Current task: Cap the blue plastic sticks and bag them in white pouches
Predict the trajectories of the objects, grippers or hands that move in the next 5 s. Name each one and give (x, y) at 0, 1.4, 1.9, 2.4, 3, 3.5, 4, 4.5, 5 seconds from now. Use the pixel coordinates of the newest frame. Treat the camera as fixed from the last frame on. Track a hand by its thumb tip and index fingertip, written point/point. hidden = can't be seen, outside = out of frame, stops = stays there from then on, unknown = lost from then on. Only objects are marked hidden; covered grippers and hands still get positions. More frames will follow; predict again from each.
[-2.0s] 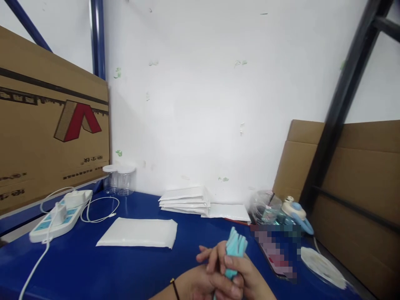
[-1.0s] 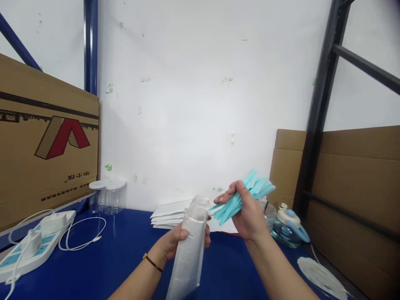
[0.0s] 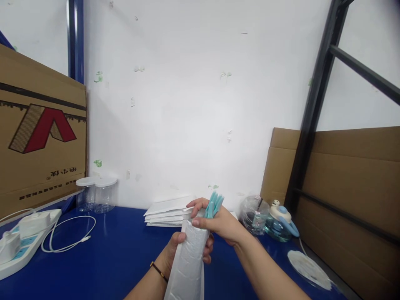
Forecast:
white padded pouch: (189, 262) (235, 210) (219, 213) (213, 214) (168, 232) (180, 238) (162, 210) (116, 249) (110, 256)
bunch of blue plastic sticks: (212, 210) hidden hidden hidden hidden (217, 265) (193, 264) (192, 269) (205, 265)
left hand: (185, 236)/(209, 236) (197, 224)/(202, 229) (129, 174)/(155, 177) unknown
right hand: (194, 223)/(194, 216) (256, 204)/(253, 206) (238, 207)/(238, 211) (214, 211)/(213, 204) (198, 230)/(191, 225) (213, 294)/(214, 243) (205, 274)/(202, 253) (206, 275)/(200, 257) (219, 250)/(215, 248)

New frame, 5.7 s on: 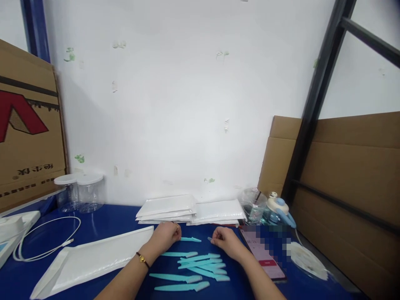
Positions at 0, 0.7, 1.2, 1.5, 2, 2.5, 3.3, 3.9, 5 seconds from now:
left hand: (182, 238)/(181, 238) (182, 244)/(182, 246) (193, 251)/(191, 250) (185, 242)/(185, 246) (193, 260)/(192, 257) (180, 239)/(181, 237) (180, 241)/(178, 240) (193, 255)/(191, 251) (191, 246)/(190, 251)
right hand: (212, 242)/(213, 242) (204, 238)/(210, 249) (215, 257)/(216, 254) (214, 248)/(215, 248) (214, 267)/(216, 260) (218, 246)/(219, 243) (216, 239)/(220, 248) (216, 263)/(218, 260) (222, 256)/(222, 256)

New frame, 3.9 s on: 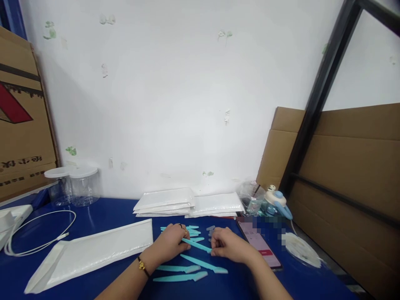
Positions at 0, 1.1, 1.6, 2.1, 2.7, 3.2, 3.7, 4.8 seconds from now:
blue plastic stick: (180, 277) (180, 277) (180, 277) (180, 277) (187, 256) (185, 241) (185, 240) (187, 272)
blue plastic stick: (175, 268) (175, 268) (182, 258) (184, 241) hidden hidden hidden hidden
clear plastic cap: (201, 275) (201, 275) (201, 275) (201, 275) (205, 256) (224, 247) (219, 245) (206, 264)
left hand: (190, 247)/(189, 243) (189, 239)/(187, 244) (178, 262)/(179, 260) (180, 247)/(180, 238) (191, 259)/(189, 259) (186, 237)/(181, 240) (191, 229)/(186, 242) (192, 257)/(192, 260)
right hand: (213, 254)/(215, 251) (219, 248)/(219, 247) (204, 246)/(206, 249) (215, 227)/(217, 233) (206, 260)/(210, 267) (220, 234)/(221, 236) (223, 250)/(220, 249) (208, 259)/(207, 260)

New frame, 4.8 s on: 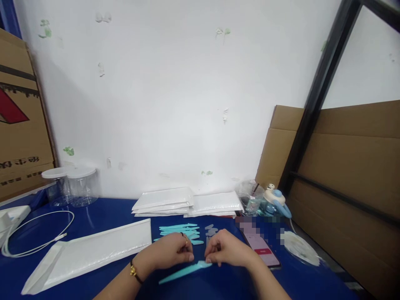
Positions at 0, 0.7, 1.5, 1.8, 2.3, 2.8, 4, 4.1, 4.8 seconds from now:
blue plastic stick: (186, 272) (188, 293) stops
blue plastic stick: hidden (186, 244) (185, 245) (186, 245) (186, 245) (186, 246) (189, 270) stops
clear plastic cap: (205, 263) (209, 287) stops
clear plastic cap: hidden (207, 247) (205, 244) (208, 244) (210, 244) (203, 246) (206, 277) stops
left hand: (191, 256)/(191, 259) (186, 242)/(185, 245) (187, 240)/(183, 246) (186, 240)/(183, 246) (185, 241)/(184, 246) (186, 241)/(185, 247) (210, 190)/(213, 173) (210, 192)/(214, 175) (203, 198)/(206, 192)
right hand: (207, 258)/(206, 259) (216, 252)/(212, 250) (212, 245)/(208, 247) (216, 244)/(209, 247) (217, 244)/(210, 246) (207, 247)/(201, 249) (201, 204)/(186, 186) (201, 204)/(186, 188) (212, 220)/(195, 206)

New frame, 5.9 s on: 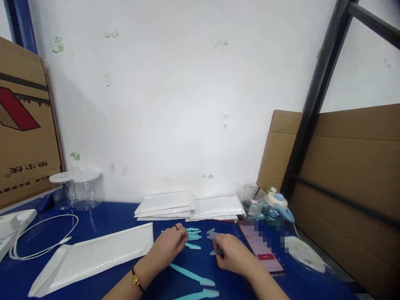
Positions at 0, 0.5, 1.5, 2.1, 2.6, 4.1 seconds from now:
blue plastic stick: (186, 244) (185, 244) (188, 265) stops
blue plastic stick: hidden hidden (185, 244) (183, 248) (186, 255) (186, 255)
clear plastic cap: (214, 252) (208, 236) (204, 271) stops
left hand: (187, 236)/(186, 242) (186, 235)/(186, 242) (183, 245)/(185, 244) (183, 243)/(183, 250) (180, 240)/(182, 242) (186, 246)/(187, 242)
right hand: (222, 255)/(216, 252) (209, 236)/(208, 240) (224, 244)/(221, 244) (213, 250)/(209, 252) (225, 234)/(222, 235) (216, 242)/(214, 247)

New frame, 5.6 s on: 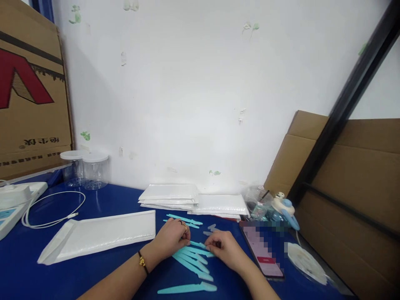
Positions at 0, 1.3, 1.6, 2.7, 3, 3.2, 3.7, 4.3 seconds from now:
left hand: (190, 240)/(188, 240) (183, 226)/(188, 222) (183, 225)/(187, 218) (185, 226)/(184, 233) stops
right hand: (210, 245)/(206, 247) (225, 228)/(220, 227) (218, 233)/(217, 236) (212, 235)/(210, 239) stops

